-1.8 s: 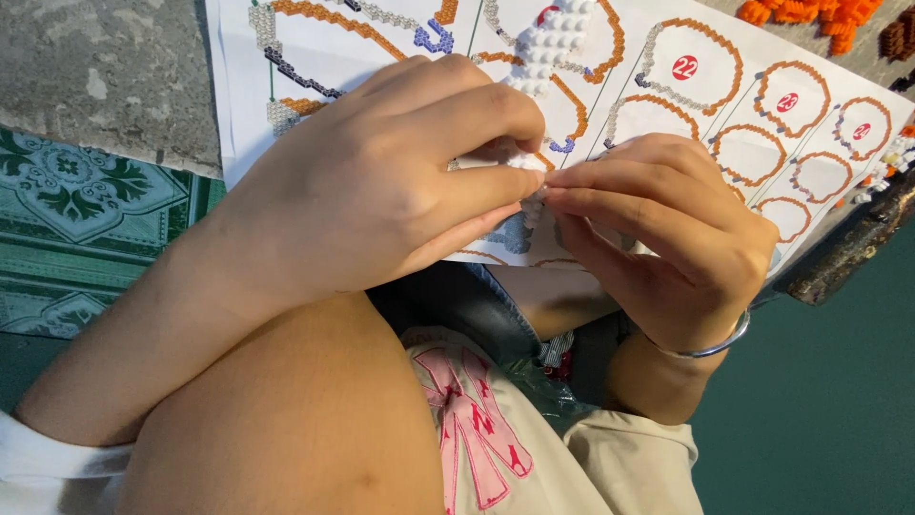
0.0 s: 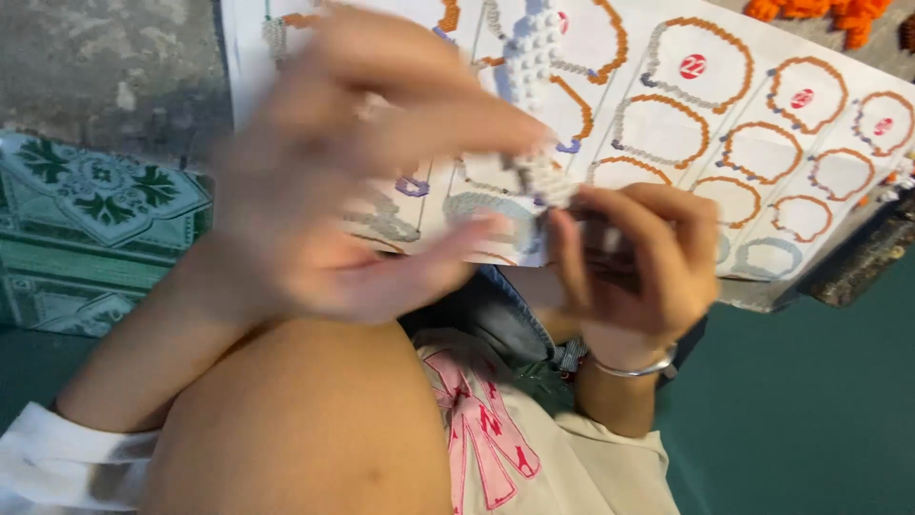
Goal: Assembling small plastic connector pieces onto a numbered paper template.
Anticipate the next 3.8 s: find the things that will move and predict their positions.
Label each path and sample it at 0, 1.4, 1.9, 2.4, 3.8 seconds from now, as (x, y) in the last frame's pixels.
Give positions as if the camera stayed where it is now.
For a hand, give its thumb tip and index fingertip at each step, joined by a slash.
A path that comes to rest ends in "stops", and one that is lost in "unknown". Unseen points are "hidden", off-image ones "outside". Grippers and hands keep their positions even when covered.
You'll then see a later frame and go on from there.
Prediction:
curved strip of white interlocking blocks: (530, 94) (527, 162) stops
right hand: (558, 205)/(591, 189) (641, 194)/(708, 164) (714, 199)/(700, 192) (705, 206)/(693, 190) (705, 207)/(689, 191)

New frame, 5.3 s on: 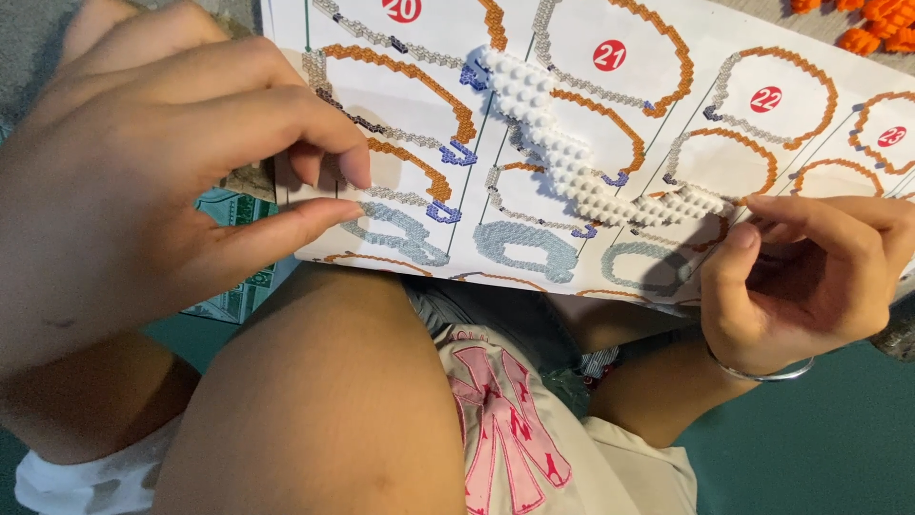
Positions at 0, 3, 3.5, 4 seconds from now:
right hand: (757, 212)/(766, 201) (737, 236)/(728, 224) (738, 232)/(730, 224) (763, 221)/(772, 200)

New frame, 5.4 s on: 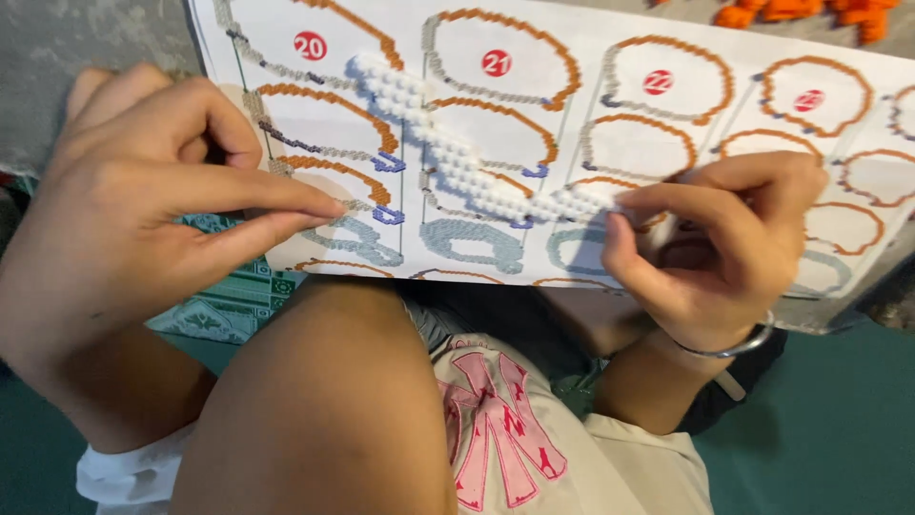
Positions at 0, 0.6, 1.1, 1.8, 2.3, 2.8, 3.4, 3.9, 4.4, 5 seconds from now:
curved strip of white interlocking blocks: (462, 173) (536, 207) (401, 77) (392, 53) stops
left hand: (321, 210)/(337, 199) (539, 284)/(531, 239) (619, 238)/(633, 221) (581, 197)/(569, 196) (582, 180)/(544, 201) (582, 180)/(547, 204) (584, 183)/(548, 201) (581, 179)/(541, 201) (583, 179)/(537, 202) (582, 179)/(533, 201)
right hand: (606, 202)/(635, 188) (625, 233)/(637, 224) outside (701, 173)/(710, 164) (620, 216)/(621, 207) (618, 222)/(615, 209) (624, 218)/(618, 203) (622, 209)/(612, 205) stops

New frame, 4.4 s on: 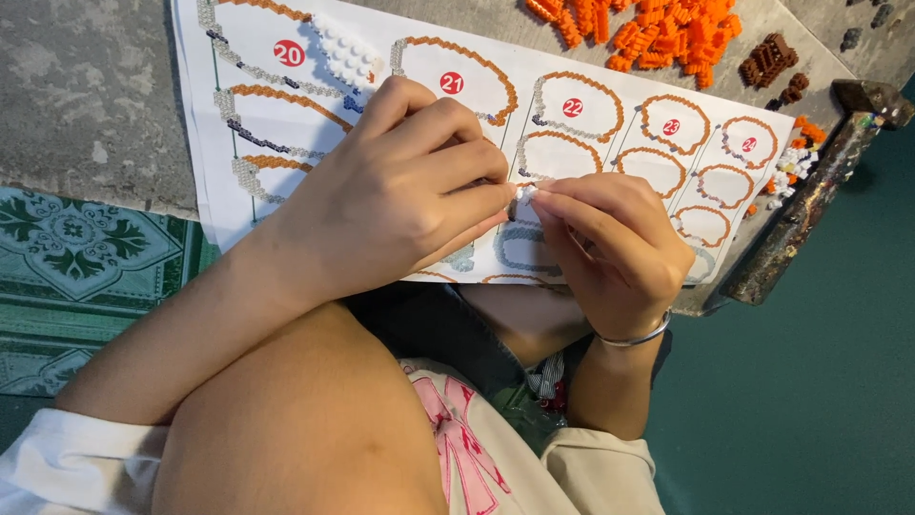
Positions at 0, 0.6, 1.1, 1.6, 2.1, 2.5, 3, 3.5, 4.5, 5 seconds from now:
curved strip of white interlocking blocks: (357, 67) (355, 67) (378, 60) (404, 98) (404, 104) stops
small white connector block: (529, 192) (530, 190) (520, 206) (517, 216) hidden hidden hidden hidden hidden hidden
left hand: (517, 178)/(483, 197) (517, 178)/(480, 196) (480, 190)/(473, 190) (451, 193)/(442, 209) (451, 198)/(436, 208) (451, 197)/(433, 207) (450, 200)/(438, 208) (452, 200)/(439, 206) (450, 199)/(443, 209) (440, 203)/(434, 210)
right hand: (547, 208)/(540, 201) (547, 204)/(542, 200) (540, 220)/(532, 206) (529, 224)/(530, 210) (486, 228)/(484, 215) (486, 230)/(480, 215) (484, 230)/(481, 216) (484, 226)/(481, 215) (753, 94)/(738, 92) unknown

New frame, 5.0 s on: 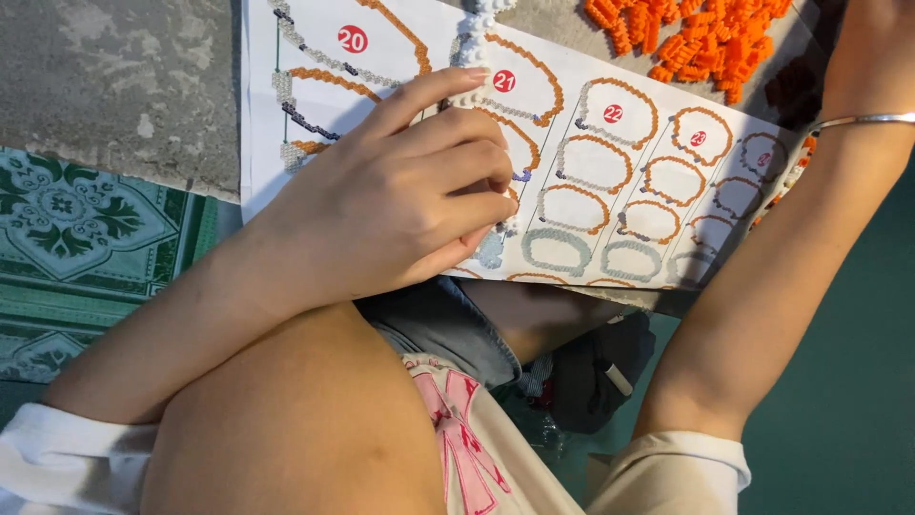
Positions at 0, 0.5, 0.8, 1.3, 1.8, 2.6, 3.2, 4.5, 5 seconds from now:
curved strip of white interlocking blocks: (466, 99) (472, 98) (473, 97) (472, 96) (473, 97) (473, 98) (484, 98) (460, 170) (467, 164)
small white connector block: hidden hidden (557, 206) (547, 194) (516, 215) (515, 212) hidden hidden hidden
left hand: (496, 199)/(492, 205) (503, 200)/(496, 203) (500, 195)/(496, 204) (491, 192)/(507, 199) (497, 191)/(496, 201) (502, 194)/(483, 205) (522, 236)/(525, 189) (336, 177)/(311, 172) (345, 180)/(293, 177)

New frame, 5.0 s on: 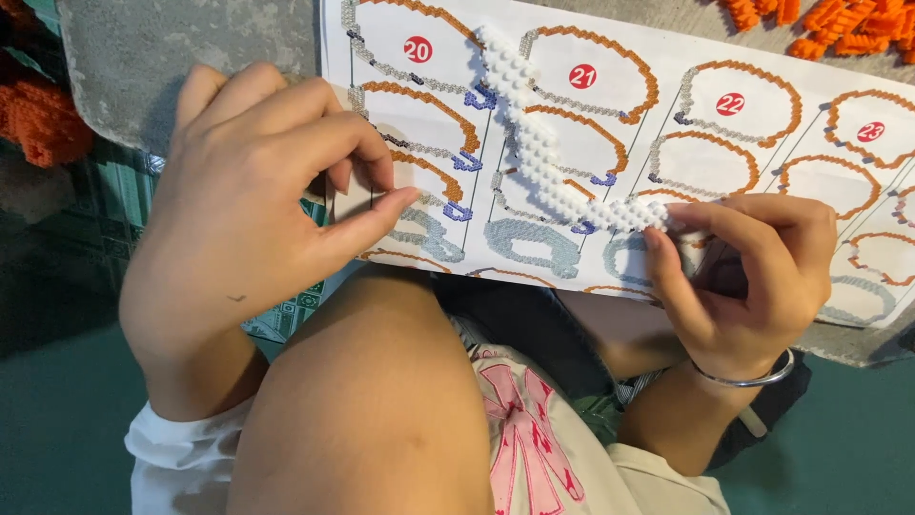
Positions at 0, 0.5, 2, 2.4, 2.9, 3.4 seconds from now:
curved strip of white interlocking blocks: (543, 169) (520, 185) stops
left hand: (413, 188)/(366, 187) (392, 175)/(367, 189) (418, 193)/(365, 185) (418, 192)/(365, 185) (426, 209)/(362, 188) (424, 219)/(365, 188)

